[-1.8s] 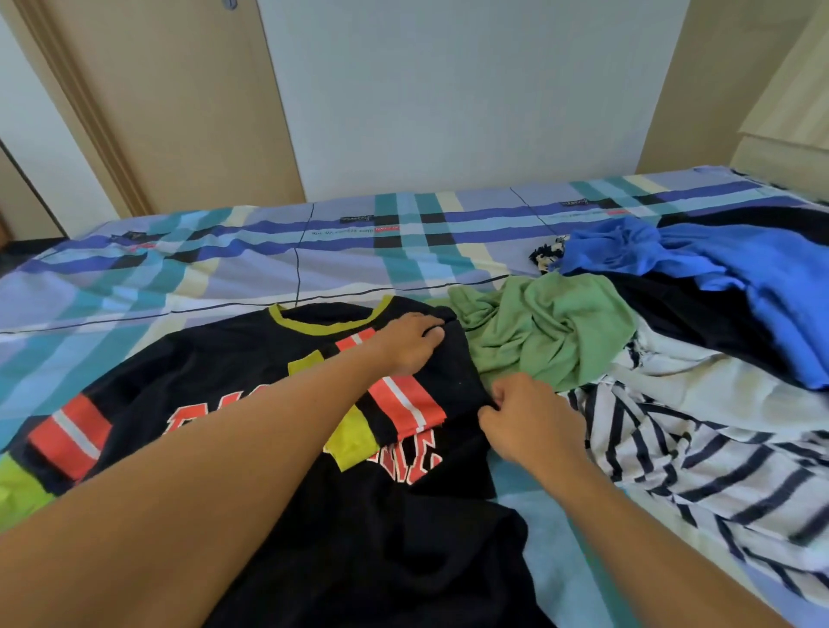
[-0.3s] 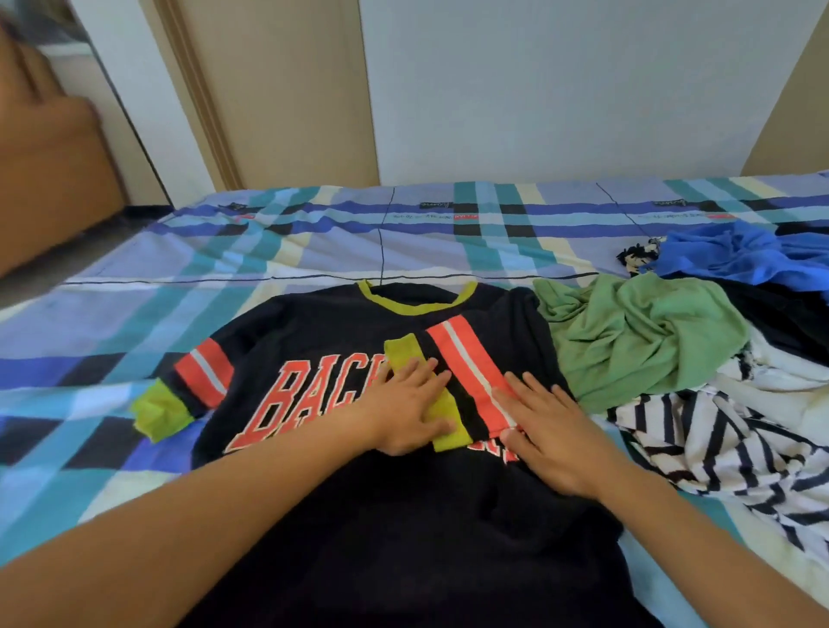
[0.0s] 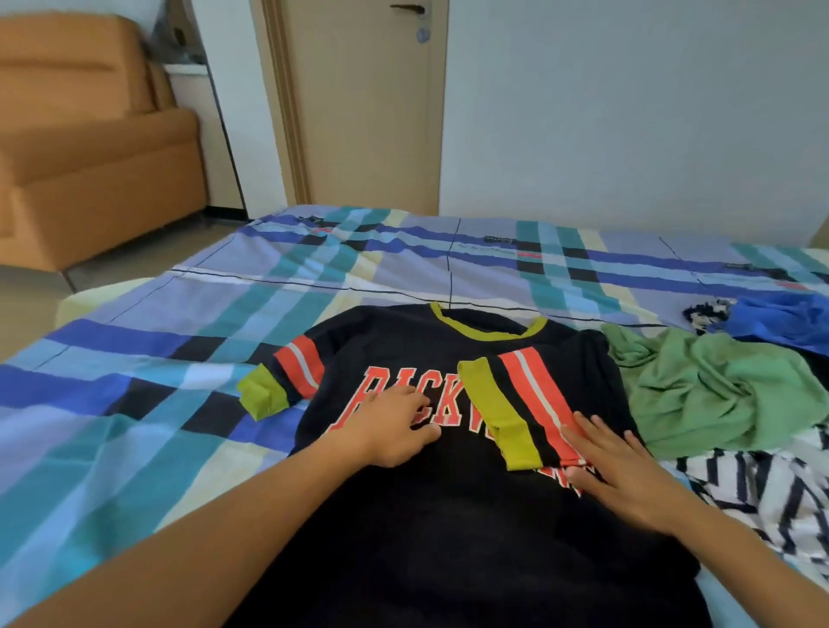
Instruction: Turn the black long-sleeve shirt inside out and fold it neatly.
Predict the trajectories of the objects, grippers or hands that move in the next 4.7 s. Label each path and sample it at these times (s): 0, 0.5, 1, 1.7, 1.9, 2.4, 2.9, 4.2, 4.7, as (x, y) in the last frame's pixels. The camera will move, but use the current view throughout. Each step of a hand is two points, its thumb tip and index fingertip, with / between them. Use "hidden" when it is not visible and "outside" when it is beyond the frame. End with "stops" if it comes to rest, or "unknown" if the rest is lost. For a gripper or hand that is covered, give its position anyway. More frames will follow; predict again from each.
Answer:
black shirt with red lettering and striped sleeves: (466, 486) (445, 469) (434, 477) (430, 476) (434, 464) (440, 466) (458, 473) (456, 456) (463, 430)
left hand: (439, 425)/(427, 404) (278, 386)/(258, 379) (220, 329)/(191, 352) (247, 328)/(254, 293) (278, 305)/(277, 256) (409, 390)/(411, 373) (420, 358)/(405, 292) outside/(382, 472) (295, 507)/(319, 497)
right hand: (574, 465)/(565, 415) (379, 413)/(393, 374) (335, 397)/(357, 375) (321, 359)/(340, 341) (343, 323)/(353, 317) (461, 364)/(482, 351) (533, 366)/(548, 307) outside/(546, 492) (589, 601)/(613, 571)

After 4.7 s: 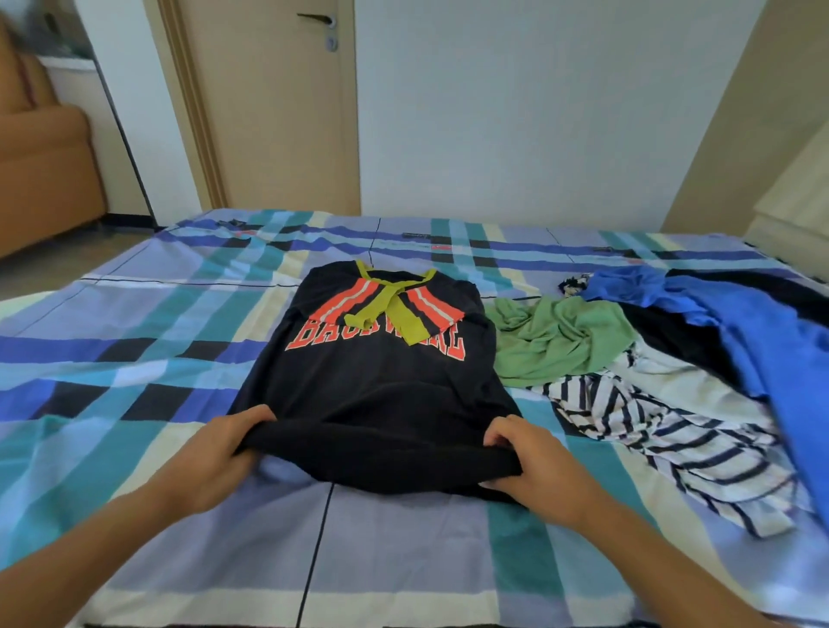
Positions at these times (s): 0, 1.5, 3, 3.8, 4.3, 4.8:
black shirt with red lettering and striped sleeves: (382, 378) (379, 388) (367, 451) (368, 467) (362, 478) (359, 471)
left hand: (248, 457)/(268, 446) (213, 422)/(229, 392) (126, 504)/(101, 495) (39, 603)/(45, 593) (119, 565)/(94, 544) (176, 509)/(160, 472)
right hand: (478, 484)/(491, 459) (519, 479)/(519, 451) (543, 560)/(541, 529) outside/(601, 587) (521, 506)/(550, 506) (514, 494)/(509, 474)

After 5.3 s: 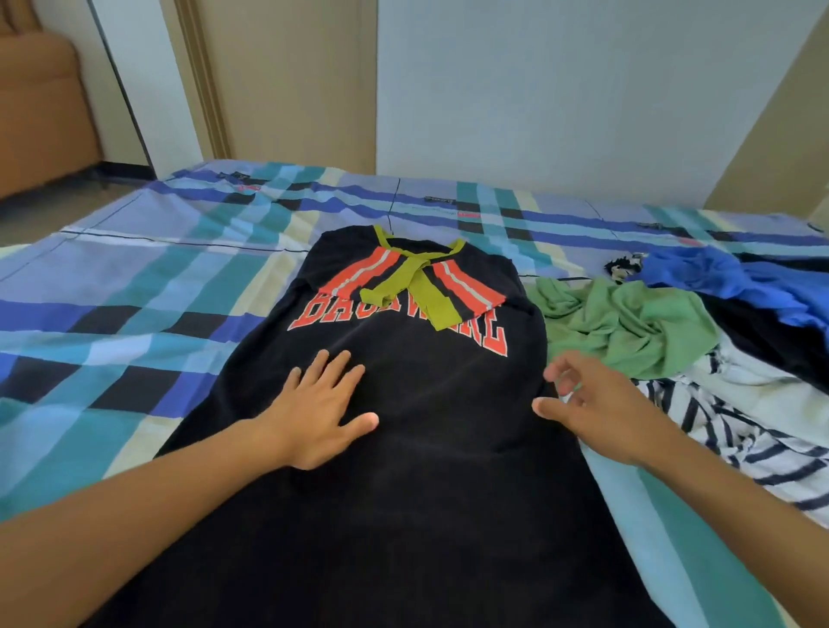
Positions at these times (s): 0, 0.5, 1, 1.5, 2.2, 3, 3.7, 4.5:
black shirt with red lettering and striped sleeves: (402, 427) (399, 362) (399, 372) (390, 407) (375, 544) (381, 552) (378, 484) (389, 520)
left hand: (379, 417)/(363, 362) (377, 259)/(364, 251) (363, 270)/(367, 231) (354, 241)/(330, 229) (253, 371)/(239, 361) (249, 459)/(214, 468) (250, 289)/(241, 299) outside
right hand: (531, 403)/(545, 385) (482, 269)/(494, 241) (472, 288)/(479, 268) (490, 257)/(496, 242) (501, 382)/(562, 410) (537, 475)/(583, 486) (597, 327)/(596, 347) outside

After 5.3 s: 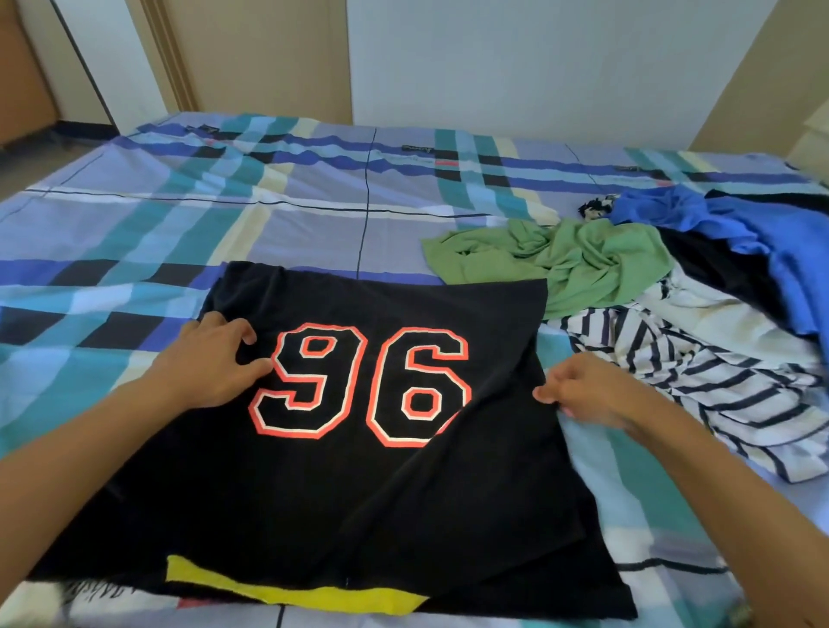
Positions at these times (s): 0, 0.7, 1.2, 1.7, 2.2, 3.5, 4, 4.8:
black shirt with red lettering and striped sleeves: (363, 447) (331, 436) (321, 425) (240, 433) (261, 422) (326, 434) (304, 331) (304, 380)
left hand: (270, 363)/(250, 342) (573, 557)/(607, 543) (479, 483)/(453, 497) (51, 452)/(46, 463) (188, 476)/(174, 394) (248, 523)/(303, 486) (250, 311)/(256, 314) (279, 387)/(246, 334)
right hand: (536, 394)/(566, 402) (506, 353)/(514, 318) (440, 277)/(427, 249) (220, 292)/(239, 259) (289, 416)/(312, 349) (418, 457)/(376, 450) (354, 282)/(355, 298) (314, 357)/(336, 319)

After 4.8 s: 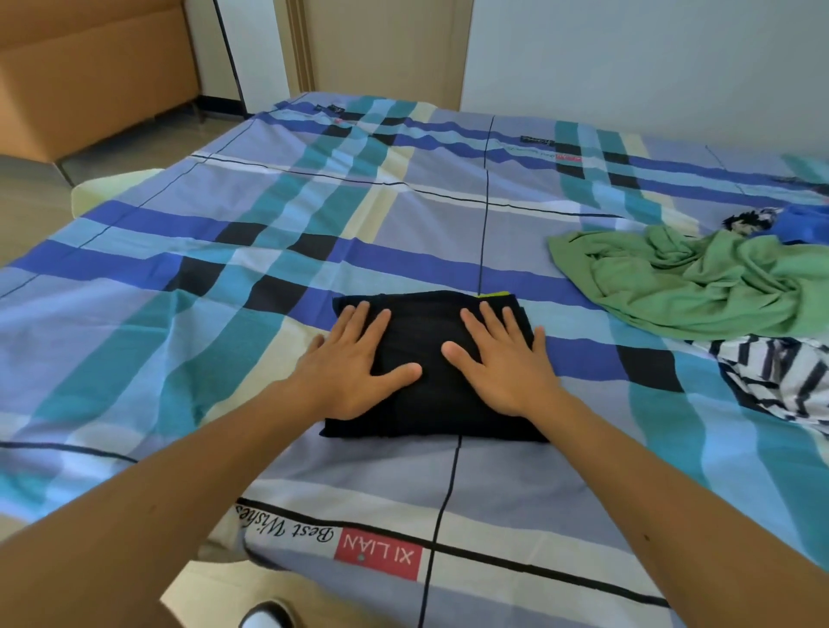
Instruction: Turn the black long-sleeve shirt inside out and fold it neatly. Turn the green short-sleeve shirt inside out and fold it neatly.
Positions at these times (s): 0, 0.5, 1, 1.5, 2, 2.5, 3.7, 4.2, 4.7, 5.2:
black shirt with red lettering and striped sleeves: (430, 363) (455, 359) (224, 256) (201, 345) (208, 343) (217, 329) stops
green shirt: (693, 282) (693, 282) (693, 282) (693, 282) (693, 282) (693, 282) (707, 273) (604, 333) (529, 337) (583, 393)
left hand: (420, 365)/(384, 309) (417, 362)/(373, 318) (122, 222)/(110, 193) (202, 300)/(201, 270) (220, 302)/(183, 272) (619, 374)/(584, 311) (591, 268)/(613, 304) (572, 296)/(596, 297) (438, 243)/(444, 234) (506, 282)/(532, 227)
right hand: (448, 342)/(465, 308) (497, 362)/(498, 333) (282, 271)/(283, 228) (199, 319)/(238, 254) (227, 366)/(268, 316) (624, 356)/(638, 313) (682, 315)/(619, 349) (672, 354)/(688, 310) (614, 424)/(644, 415) (602, 379)/(619, 322)

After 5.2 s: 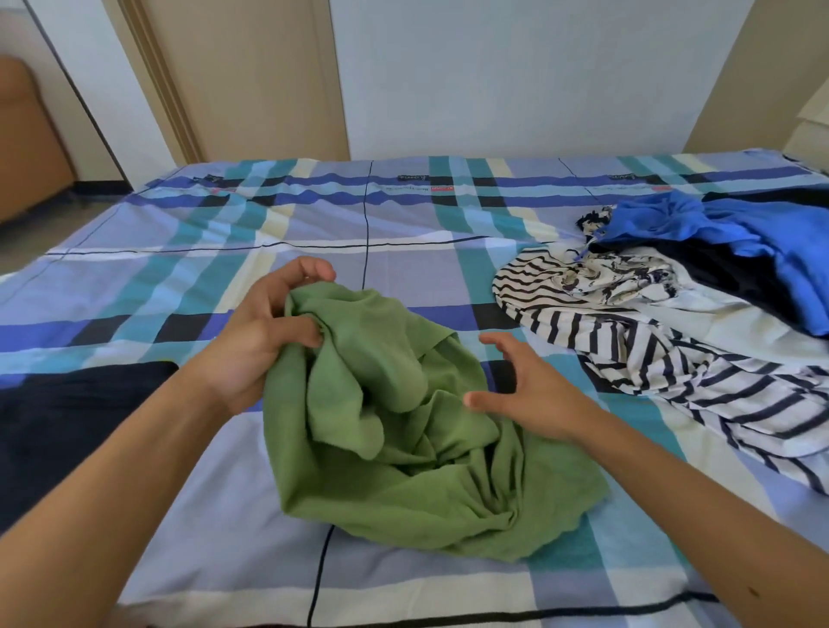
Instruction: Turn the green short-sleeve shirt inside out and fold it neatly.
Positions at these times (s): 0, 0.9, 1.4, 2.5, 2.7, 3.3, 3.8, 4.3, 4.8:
green shirt: (408, 434) (492, 431) (455, 409) (400, 152) (400, 350) (394, 362) (397, 417) (405, 445) (422, 486)
left hand: (322, 342)/(335, 286) (488, 436)/(463, 384) (335, 322)/(360, 324) (222, 36)/(228, 43) (291, 420)/(265, 413) (421, 451)/(430, 350) (440, 525)/(462, 509) (381, 349)/(382, 358) (460, 421)/(427, 410)
right hand: (461, 402)/(473, 342) (576, 357)/(552, 296) (613, 337)/(586, 303) (630, 52)/outside (563, 398)/(516, 330) (480, 406)/(468, 386) (482, 378)/(486, 380) (435, 365)/(433, 339) (494, 508)/(471, 481)

